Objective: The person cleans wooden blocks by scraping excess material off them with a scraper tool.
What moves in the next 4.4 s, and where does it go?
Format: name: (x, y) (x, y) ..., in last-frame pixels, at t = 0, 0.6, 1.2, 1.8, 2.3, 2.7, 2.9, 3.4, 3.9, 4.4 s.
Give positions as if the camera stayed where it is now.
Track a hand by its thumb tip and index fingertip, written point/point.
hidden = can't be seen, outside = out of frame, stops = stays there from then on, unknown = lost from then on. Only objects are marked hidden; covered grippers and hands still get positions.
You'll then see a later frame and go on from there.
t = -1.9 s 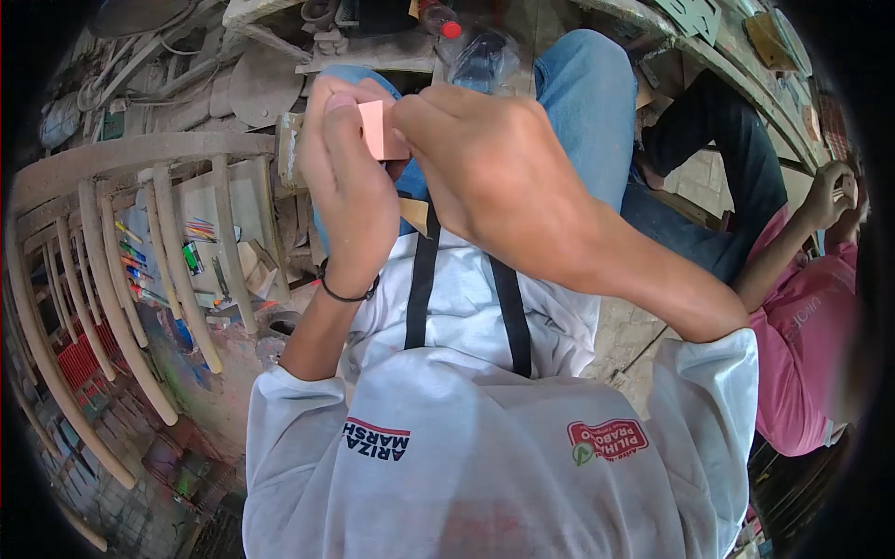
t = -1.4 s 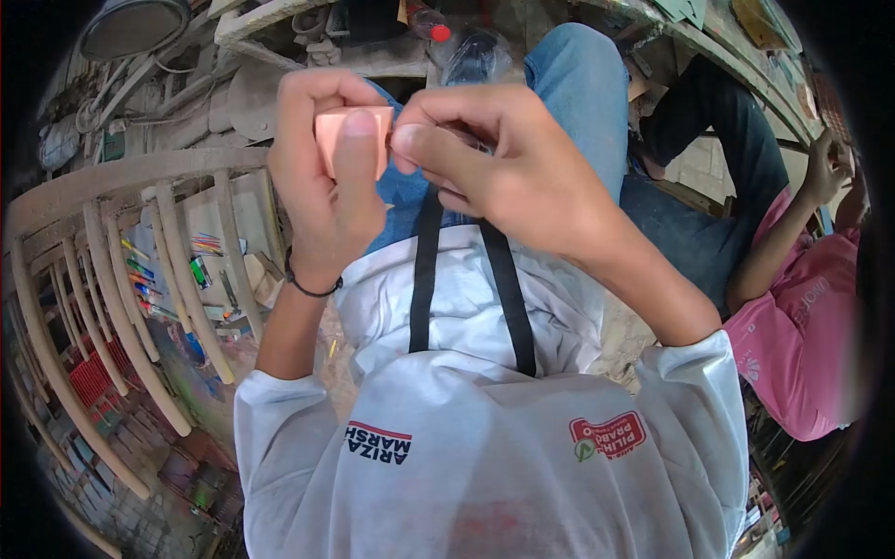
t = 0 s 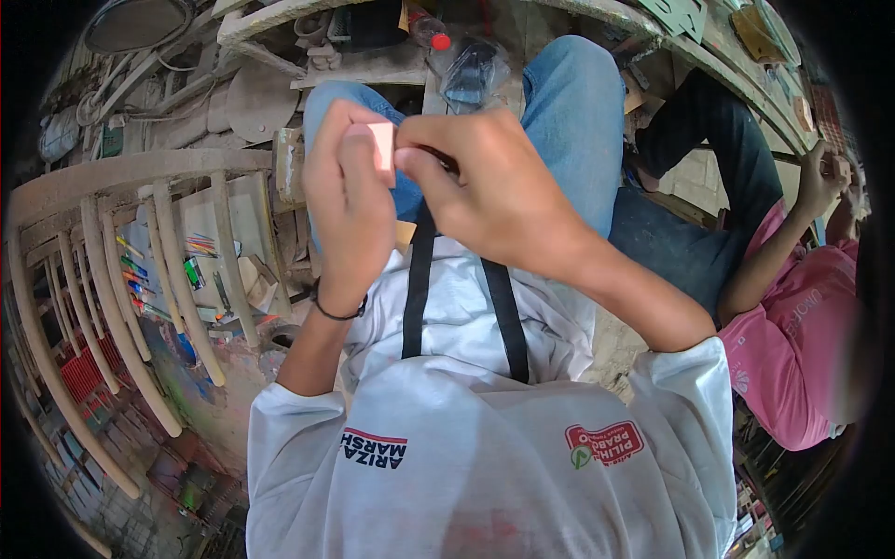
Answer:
small wooden cube with holes: (378, 151) (394, 151) (383, 151) (385, 176) (375, 159) (375, 170) (374, 175) (374, 183) (370, 184) (373, 170)
black and tan sandpaper piece: (404, 233) (395, 245) (384, 250) (410, 242) (401, 257) (396, 260) (394, 261) (387, 275) (387, 267) (391, 262)
dark-handled carving tool with metal tip: (445, 164) (421, 157) (399, 151) (432, 153) (463, 156) (447, 162) (441, 169) hidden hidden hidden
left hand: (358, 126)/(388, 139) (394, 132)/(419, 119) (348, 112)/(402, 131) (337, 155)/(381, 140) (344, 143)/(387, 131) (344, 145)/(388, 149) (342, 146)/(385, 154) (361, 150)/(378, 174) (347, 149)/(368, 172) (342, 141)/(370, 161)
right hand: (408, 158)/(411, 161) (444, 151)/(444, 157) (419, 165)/(415, 149) (413, 177)/(430, 203) (431, 160)/(435, 168) (421, 169)/(420, 152) (417, 181)/(413, 164) (411, 189)/(395, 180) (401, 186)/(387, 173) (398, 167)/(389, 153)

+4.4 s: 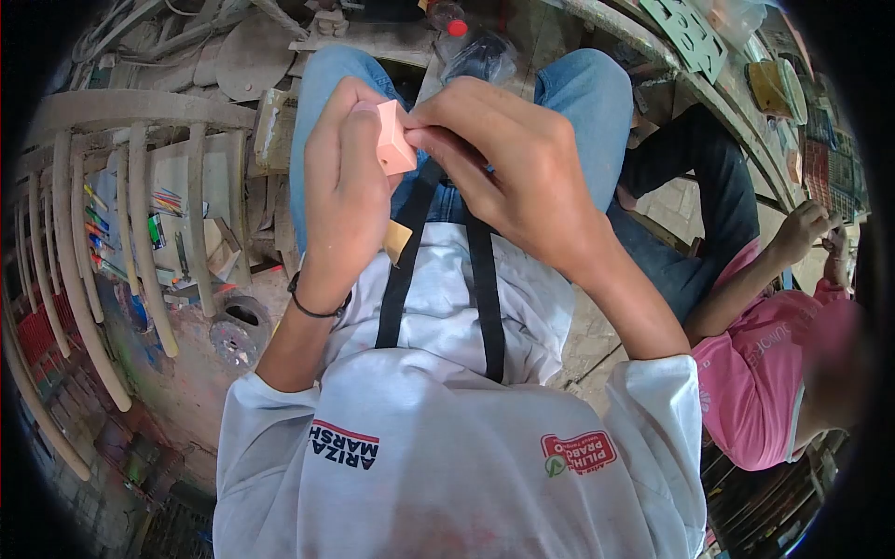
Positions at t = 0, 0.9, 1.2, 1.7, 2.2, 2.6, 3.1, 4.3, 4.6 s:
small wooden cube with holes: (394, 138) (378, 158) (385, 148) (434, 164) (407, 118) (403, 127) (408, 131) (389, 119) (384, 116)
black and tan sandpaper piece: (397, 242) (376, 280) (386, 254) (392, 234) (398, 214) (408, 231) (409, 223) (348, 290) (350, 244)
left hand: (368, 100)/(392, 128) (381, 129)/(383, 150) (367, 117)/(384, 142) (422, 130)/(439, 129) (387, 82)/(420, 85) (379, 86)/(418, 97) (396, 83)/(427, 108) (402, 151)/(390, 191) (382, 74)/(411, 123)
right hand: (426, 141)/(423, 123) (424, 198)/(429, 162) (430, 161)/(415, 148) (448, 163)/(448, 193) (451, 129)/(451, 121) (457, 128)/(459, 124) (450, 133)/(446, 145) (445, 204)/(422, 177) (425, 128)/(433, 118)

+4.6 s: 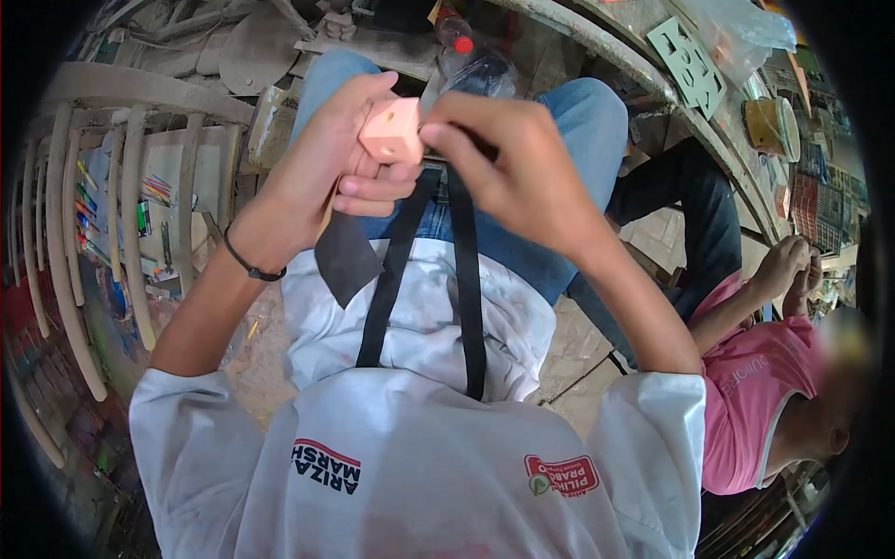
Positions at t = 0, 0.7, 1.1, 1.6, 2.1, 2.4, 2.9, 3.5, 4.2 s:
small wooden cube with holes: (392, 131) (407, 144) (362, 212) (354, 184) (359, 138) (377, 141) (378, 158) (393, 205) (429, 185)
black and tan sandpaper piece: (345, 256) (389, 278) (323, 336) (303, 335) (337, 253) (336, 261) (314, 279) (331, 304) (309, 268)
dark-handled carving tool with metal tip: hidden (488, 164) hidden hidden hidden (468, 132) (468, 158) (495, 174) (527, 195)
left hand: (394, 89)/(417, 141) (392, 98)/(415, 154) (391, 170)/(363, 216) (370, 149)/(362, 203) (344, 91)/(378, 132) (368, 109)/(389, 152) (397, 185)/(391, 162) (395, 180)/(429, 233) (451, 217)/(454, 178)
right hand: (430, 148)/(440, 139) (447, 149)/(450, 144) (417, 239)/(427, 213) (420, 193)/(417, 175) (417, 142)/(416, 126) (426, 132)/(430, 128) (431, 156)/(431, 152) (466, 231)/(454, 209) (488, 201)/(485, 189)

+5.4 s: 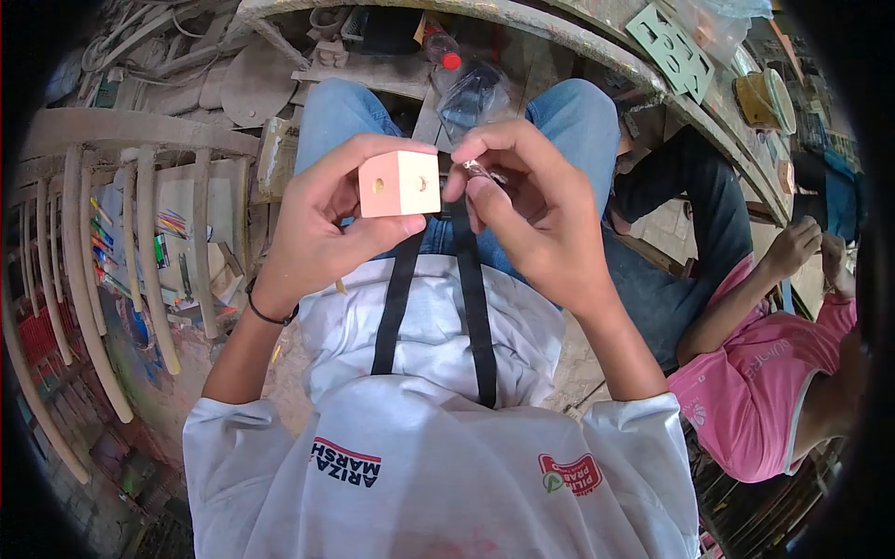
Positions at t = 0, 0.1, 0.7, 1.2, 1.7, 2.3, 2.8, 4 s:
small wooden cube with holes: (400, 186) (399, 186) (404, 198) (369, 165) (206, 128) (248, 188) (286, 200) (394, 146)
black and tan sandpaper piece: (340, 285) (340, 283) (341, 286) (322, 260) (216, 209) hidden hidden (394, 234)
dark-handled carving tool with metal tip: (484, 172) (487, 169) (486, 152) (489, 148) (485, 151) (478, 151) (472, 151) (460, 141)
left hand: (414, 226)/(422, 149) (414, 223)/(422, 150) (413, 237)/(425, 148) (386, 202)/(390, 126) (214, 125)/(221, 124) (220, 199)/(237, 200) (262, 189)/(258, 195) (371, 127)/(409, 161)
right hand: (474, 183)/(460, 151) (478, 180)/(469, 154) (479, 155)/(477, 138) (483, 151)/(480, 136) (477, 154)/(474, 139) (474, 161)/(475, 146) (473, 163)/(473, 146) (471, 142)/(459, 129)

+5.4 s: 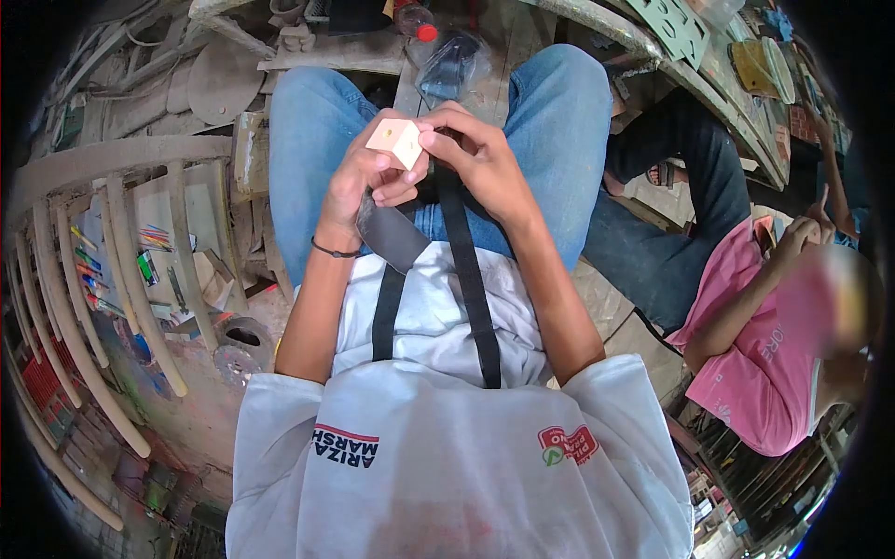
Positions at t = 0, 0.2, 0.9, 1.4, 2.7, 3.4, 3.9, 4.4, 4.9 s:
small wooden cube with holes: (396, 143) (399, 140) (380, 134) (379, 127) (334, 151) (330, 225) (367, 227) (377, 226) (382, 230)
black and tan sandpaper piece: (393, 235) (395, 234) (393, 224) (382, 222) (378, 233) (354, 315) (378, 314) (381, 316) (394, 312)
dark-handled carving tool with metal tip: (450, 137) (452, 140) (464, 121) (460, 121) (527, 174) (495, 237) hidden hidden hidden
flat metal scraper blade: outside outside outside outside (471, 101) (425, 205) (428, 207) (414, 214) (419, 215)
left hand: (383, 153)/(424, 131) (379, 144)/(428, 128) (353, 118)/(400, 126) (359, 133)/(389, 107) (306, 123)/(352, 131) (286, 184)/(329, 193) (334, 178)/(373, 197) (354, 182)/(386, 210) (357, 187)/(376, 214)
right hand: (418, 144)/(417, 132) (418, 145)/(417, 138) (445, 122)/(436, 108) (443, 117)/(437, 112) (517, 194)/(495, 126) (450, 249)/(429, 211) (476, 226)/(430, 208) (484, 222)/(415, 215) (487, 220)/(419, 214)

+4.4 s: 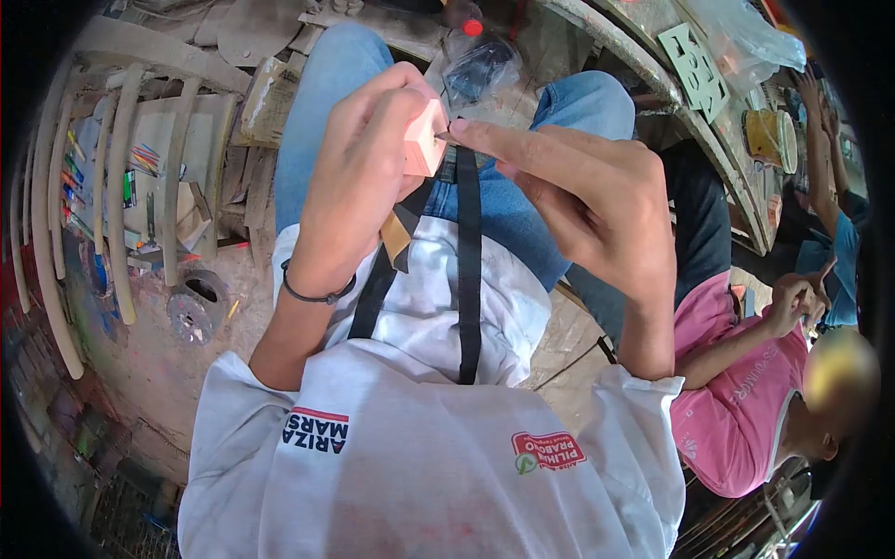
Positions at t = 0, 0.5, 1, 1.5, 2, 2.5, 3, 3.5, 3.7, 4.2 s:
black and tan sandpaper piece: (399, 235) (411, 236) (422, 232) (412, 219) (403, 224) (433, 213) (417, 213) (426, 214) (432, 214) (426, 203)
flat metal scraper blade: (461, 141) (464, 146) (465, 158) (469, 138) (440, 134) (482, 156) (454, 146) (453, 149) (472, 155) (490, 147)
left hand: (420, 89)/(438, 126) (418, 97)/(424, 130) (413, 105)/(421, 136) (391, 91)/(408, 120) (396, 93)/(410, 127) (395, 96)/(421, 130) (393, 96)/(415, 128) (404, 96)/(419, 133) (407, 99)/(425, 132) (404, 92)/(427, 108)
right hand: (527, 166)/(475, 130) (527, 168)/(475, 134) (528, 178)/(476, 142) (527, 164)/(479, 124) (520, 163)/(453, 126) (526, 173)/(483, 138) (524, 170)/(472, 134) (521, 185)/(469, 139) (522, 174)/(481, 139) (514, 169)/(493, 133)

